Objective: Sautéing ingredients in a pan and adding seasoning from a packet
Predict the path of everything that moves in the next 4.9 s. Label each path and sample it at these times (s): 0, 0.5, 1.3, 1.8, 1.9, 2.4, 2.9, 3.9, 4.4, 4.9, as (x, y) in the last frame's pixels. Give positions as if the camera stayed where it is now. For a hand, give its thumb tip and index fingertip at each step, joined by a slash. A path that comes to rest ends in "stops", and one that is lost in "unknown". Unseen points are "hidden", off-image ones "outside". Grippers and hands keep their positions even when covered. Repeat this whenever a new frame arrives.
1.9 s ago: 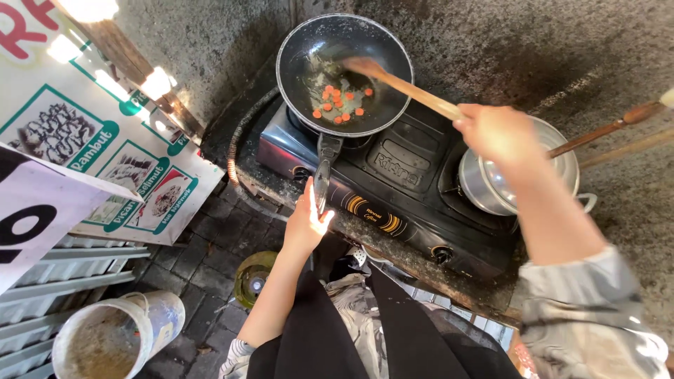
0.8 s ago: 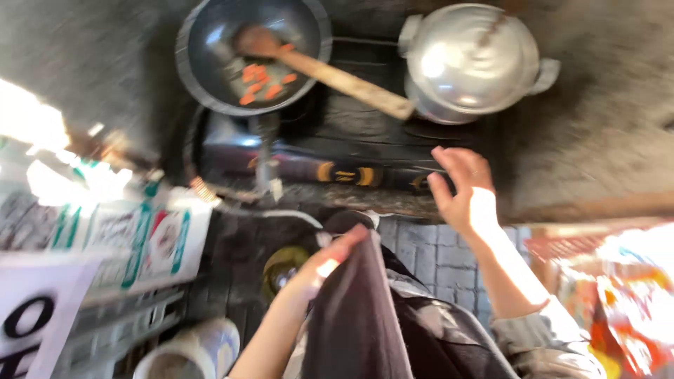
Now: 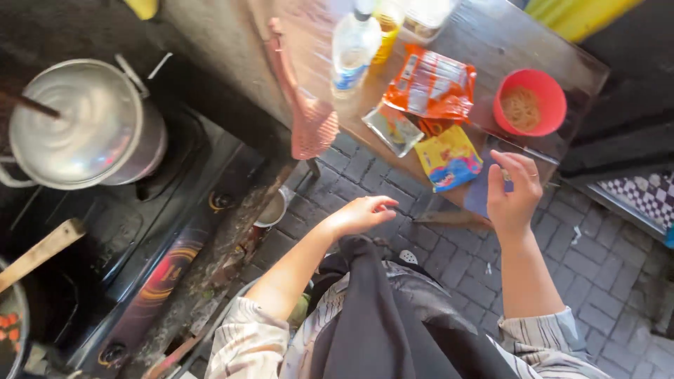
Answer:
purple cutting board: (482, 192) (482, 192) (497, 198) (416, 228) (361, 253) outside outside outside outside outside
kitchen knife: hidden (519, 147) (532, 169) (444, 157) (394, 170) (83, 329) outside outside outside outside
minced garlic: (509, 177) (509, 177) (504, 196) (421, 205) (369, 221) outside outside (4, 332) stops
left hand: (395, 216)/(397, 207) (463, 205)/(442, 209) (454, 223)/(449, 220) (386, 262)/(381, 255) (348, 287)/(341, 280) outside outside outside outside outside
right hand: (496, 164)/(494, 154) (555, 177)/(552, 161) (548, 184)/(542, 176) (488, 185)/(490, 179) (437, 193)/(440, 186) (138, 317)/(141, 306) outside/(23, 371) outside (1, 321)/(23, 329) outside/(1, 349)

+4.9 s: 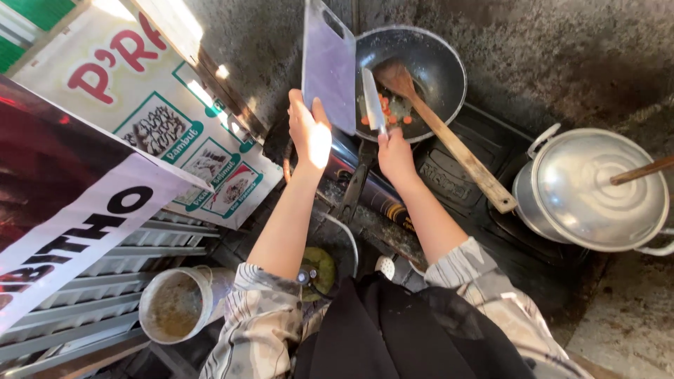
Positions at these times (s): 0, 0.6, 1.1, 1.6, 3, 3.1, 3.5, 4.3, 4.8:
wooden spatula: (443, 135) (443, 135) (443, 135) (443, 135) (438, 117) (439, 112) (530, 127) (488, 114) (458, 90)
purple cutting board: (329, 65) (317, 108) (454, 356) outside hidden hidden hidden hidden hidden
kitchen knife: (376, 111) (403, 103) outside outside hidden hidden hidden hidden hidden
minced garlic: (382, 115) (382, 115) (382, 115) (382, 115) (382, 115) (382, 115) (382, 115) (367, 84) (370, 102)
orange carrot slices: (386, 111) (386, 111) (386, 111) (386, 111) (386, 111) (386, 111) (386, 111) (366, 82) (369, 91)
left hand: (315, 101)/(307, 100) (282, 146)/(277, 144) (404, 300)/(407, 295) outside (352, 204)/(348, 182) (359, 196)/(348, 172) (369, 199)/(356, 174) stops
right hand: (380, 132)/(387, 134) (404, 157)/(416, 151) outside outside (461, 205)/(474, 182) (463, 179)/(467, 146) (533, 145)/(536, 137) (494, 122)/(490, 124) (467, 104)/(472, 113)

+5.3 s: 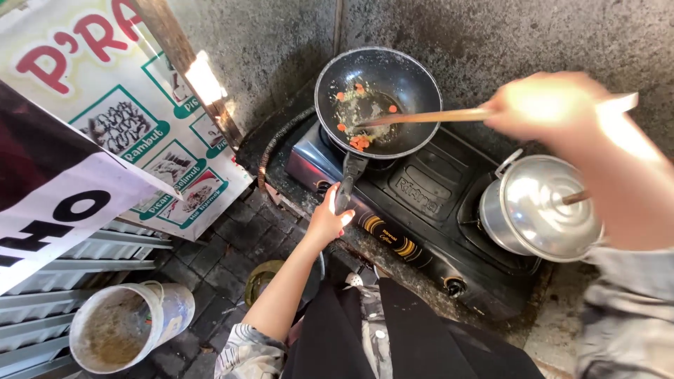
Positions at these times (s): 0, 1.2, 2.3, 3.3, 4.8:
wooden spatula: (484, 114) (436, 112) (446, 112) (495, 116) (445, 111)
orange carrot slices: (358, 132) (355, 83) (358, 128) (353, 127) (353, 123)
right hand: (493, 115)/(499, 128) (461, 120)/(465, 133) (470, 119)/(469, 127) (519, 118)/(504, 114) (475, 108)/(468, 113)

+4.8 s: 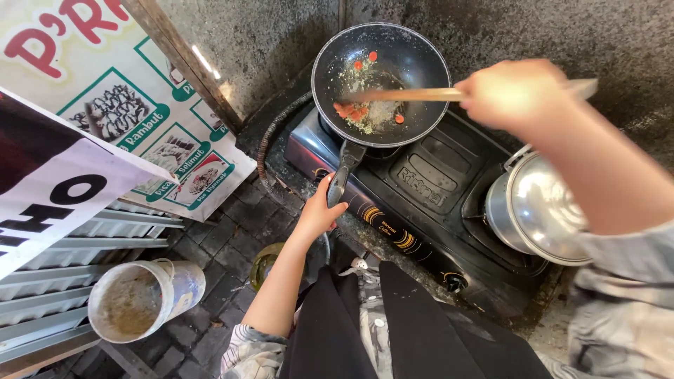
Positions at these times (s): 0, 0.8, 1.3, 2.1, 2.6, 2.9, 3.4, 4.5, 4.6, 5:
wooden spatula: (453, 95) (528, 98) (486, 120) (457, 77) (458, 99) (518, 117) (469, 127) (455, 112) (499, 113) (533, 107)
minced garlic: (357, 86) (361, 103) (358, 96) (358, 105) (361, 118) (360, 118) (355, 99) stops
orange carrot slices: (353, 107) (357, 101) (360, 69) (359, 70) (353, 104) (357, 111) (350, 93) (370, 95) (369, 101) (353, 80)
right hand: (480, 95)/(473, 100) (553, 101)/(534, 94) (501, 119)/(494, 126) (477, 94)/(483, 104) (487, 107)/(488, 117) (541, 120)/(529, 118) (488, 130)/(479, 123) (488, 117)/(481, 115) (527, 123)/(520, 109) (564, 115)/(554, 97)

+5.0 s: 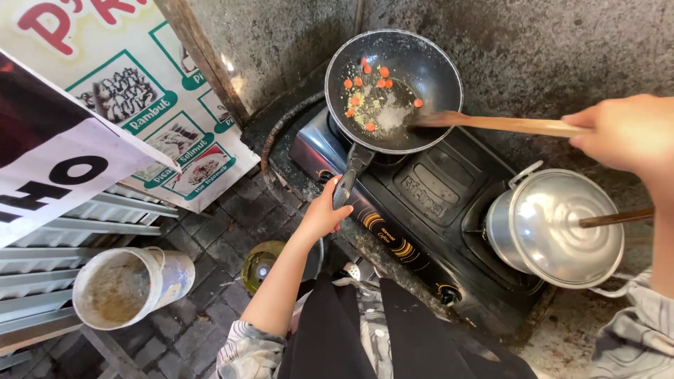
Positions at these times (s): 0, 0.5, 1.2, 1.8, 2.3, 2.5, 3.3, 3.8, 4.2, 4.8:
wooden spatula: (542, 127) (541, 131) (471, 114) (453, 110) (480, 143) (513, 139) (474, 145) (490, 124) (470, 109) (464, 127)
minced garlic: (364, 106) (365, 111) (368, 110) (368, 116) (368, 118) (372, 120) (365, 98) (367, 106) (367, 103) (373, 119)
orange carrot slices: (366, 84) (362, 89) (384, 71) (374, 99) (369, 110) (370, 108) (372, 85) (370, 83) (368, 86) (361, 114)
right hand: (573, 138)/(564, 120) (565, 142)/(556, 121) (502, 129)/(496, 127) (473, 124)/(473, 133) (506, 151)/(514, 166) (542, 156)/(539, 162) (496, 151)/(486, 147) (508, 135)/(505, 140) (493, 122)/(494, 130) (484, 133)/(484, 141)

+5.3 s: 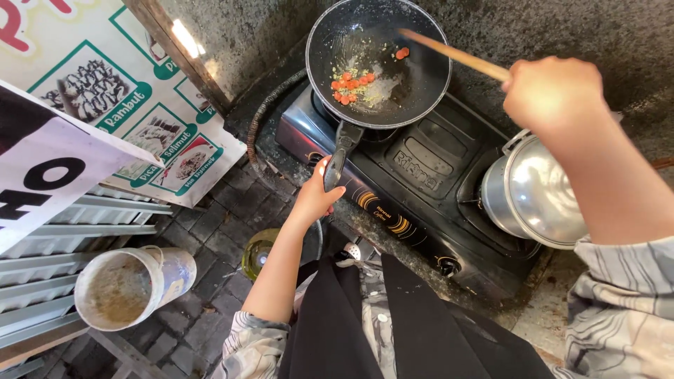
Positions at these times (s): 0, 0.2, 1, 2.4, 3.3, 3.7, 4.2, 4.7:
wooden spatula: (493, 72) (478, 96) (412, 100) (496, 190) stops
silver seasoning packet: hidden hidden hidden outside outside (415, 361) (379, 285) (377, 272)
left hand: (342, 188)/(331, 157) (343, 187)/(332, 157) (317, 166)/(320, 176) (307, 275)/(320, 273) outside/(452, 378) (402, 368)/(409, 366) (366, 299)/(380, 286) (352, 288)/(368, 281)
right hand: (517, 89)/(522, 94) (506, 98)/(515, 113) (455, 151)/(465, 123) outside outside outside outside outside

